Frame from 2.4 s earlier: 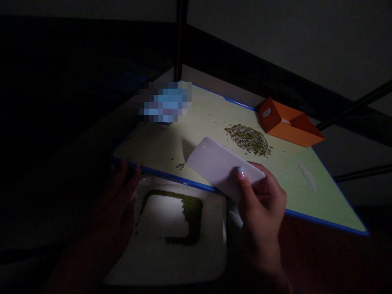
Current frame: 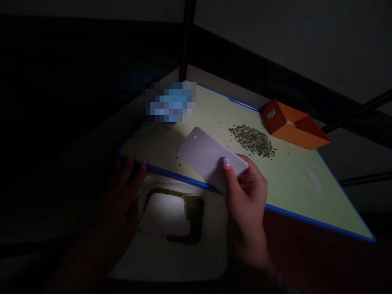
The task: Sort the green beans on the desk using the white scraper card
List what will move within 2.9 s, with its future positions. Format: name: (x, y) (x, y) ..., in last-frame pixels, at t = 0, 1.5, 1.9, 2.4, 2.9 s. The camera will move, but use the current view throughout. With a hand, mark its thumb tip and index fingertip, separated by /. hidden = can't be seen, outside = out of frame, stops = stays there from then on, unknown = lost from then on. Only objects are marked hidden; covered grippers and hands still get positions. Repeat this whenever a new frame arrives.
white scraper card: (211, 158) (192, 167) (233, 164) (188, 175) (189, 185)
left hand: (137, 197)/(142, 169) (120, 192)/(122, 161) (122, 193)/(121, 162) (123, 196)/(121, 166) unknown
right hand: (223, 163)/(220, 164) (205, 167)/(204, 173) (242, 178)/(241, 177) (204, 199)/(188, 185) (206, 205)/(191, 195)

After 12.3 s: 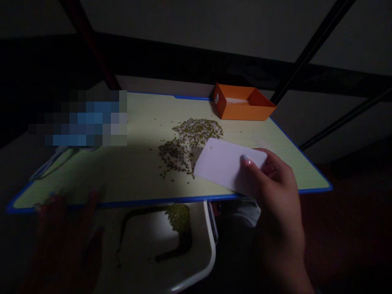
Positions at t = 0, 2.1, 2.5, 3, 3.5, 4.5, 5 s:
white scraper card: (229, 166) (185, 189) (221, 172) (214, 170) (204, 174) (207, 170) (195, 162)
left hand: (100, 231)/(92, 198) (98, 232)/(90, 199) (96, 234)/(89, 200) (95, 234)/(89, 200) (96, 233)/(89, 201) (94, 233)/(88, 202) (92, 235)/(87, 204)
right hand: (243, 157)/(244, 159) (203, 181)/(200, 180) (232, 163)/(236, 164) (225, 162)/(227, 164) (214, 164)/(218, 165) (218, 161)/(224, 161) (205, 155)/(209, 156)

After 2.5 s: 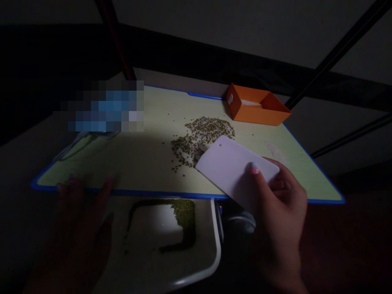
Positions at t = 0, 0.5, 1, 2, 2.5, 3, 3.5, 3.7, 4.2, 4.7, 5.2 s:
white scraper card: (235, 171) (228, 169) (218, 171) (220, 168) (208, 158) (202, 154) (204, 157) (202, 158) (187, 164) (176, 172) (193, 170)
pile of green beans: (201, 139) (200, 138) (199, 137) (199, 136) (198, 133) (197, 131) (197, 132) (197, 132) (199, 134) stops
left hand: (108, 217)/(106, 185) (108, 217)/(106, 185) (108, 217)/(105, 185) (107, 216)/(104, 186) (105, 218)/(103, 188) (102, 220)/(100, 191) (102, 221)/(100, 190) (103, 220)/(102, 189) stops
right hand: (249, 163)/(251, 164) (240, 161)/(241, 164) (230, 163)/(232, 164) (233, 160)/(238, 161) (220, 153)/(223, 155) (213, 150)/(216, 152) (213, 152)/(218, 154) (213, 151)/(217, 153) (199, 157)/(200, 160) (188, 162)/(191, 162) (204, 160)/(206, 158)

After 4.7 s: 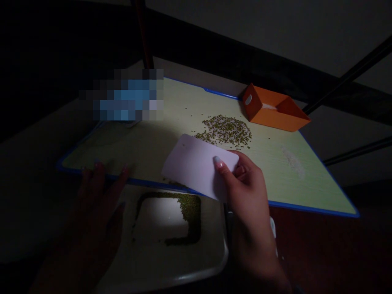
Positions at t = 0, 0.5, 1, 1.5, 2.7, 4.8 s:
white scraper card: (200, 167) (214, 166) (217, 172) (221, 167) (235, 161) (224, 133)
right hand: (214, 158)/(215, 158) (229, 158)/(229, 156) (231, 164)/(232, 165) (235, 161)/(237, 160) (249, 158)/(249, 159) (233, 139)/(225, 139)

